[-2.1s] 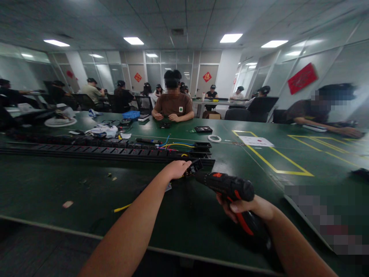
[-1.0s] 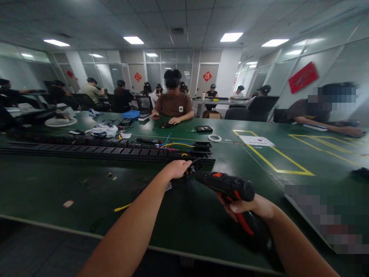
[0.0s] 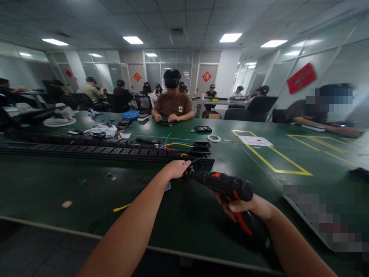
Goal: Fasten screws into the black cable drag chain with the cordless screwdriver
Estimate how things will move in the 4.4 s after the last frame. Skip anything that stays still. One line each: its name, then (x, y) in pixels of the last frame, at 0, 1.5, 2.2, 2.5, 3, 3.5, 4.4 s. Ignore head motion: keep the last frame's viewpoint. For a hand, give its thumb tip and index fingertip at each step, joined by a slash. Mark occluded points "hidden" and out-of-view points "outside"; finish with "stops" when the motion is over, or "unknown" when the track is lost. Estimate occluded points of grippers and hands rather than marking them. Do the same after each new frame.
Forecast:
black and orange cordless screwdriver: (236, 197) (236, 198) (245, 200) (257, 190) (269, 181) (263, 181) (259, 179)
short black module with colored wires: (188, 169) (188, 169) (188, 170) (188, 170) (178, 184) (177, 183) (175, 177)
left hand: (191, 161)/(188, 170) (191, 161)/(188, 169) (192, 163)/(188, 170) (193, 165)/(189, 168) (205, 187)/(202, 174) (200, 175)/(199, 175) (159, 178)/(160, 180)
right hand: (231, 210)/(221, 203) (231, 211)/(223, 205) (239, 216)/(223, 201) (258, 198)/(234, 187) (273, 182)/(247, 172) (264, 181)/(241, 172) (258, 182)/(237, 170)

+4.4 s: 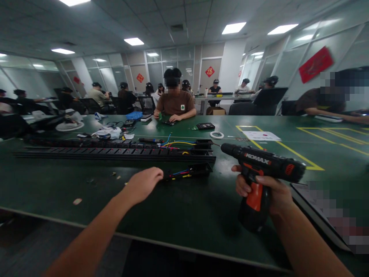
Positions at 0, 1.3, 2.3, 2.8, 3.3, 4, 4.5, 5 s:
black and orange cordless screwdriver: (258, 175) (241, 179) stops
short black module with colored wires: (176, 175) (169, 167) (72, 172) (88, 174) (103, 171) stops
left hand: (160, 176)/(162, 178) (166, 174)/(163, 165) (84, 171)/(85, 170) (118, 163)/(113, 160) (135, 175)/(132, 161) (191, 155)/(185, 149) (190, 159)/(184, 150) (191, 160)/(185, 148)
right hand: (256, 178)/(236, 167) (238, 177)/(226, 171) (235, 177)/(225, 169) (235, 177)/(226, 170) (235, 178)/(226, 170) (236, 179)/(226, 172) stops

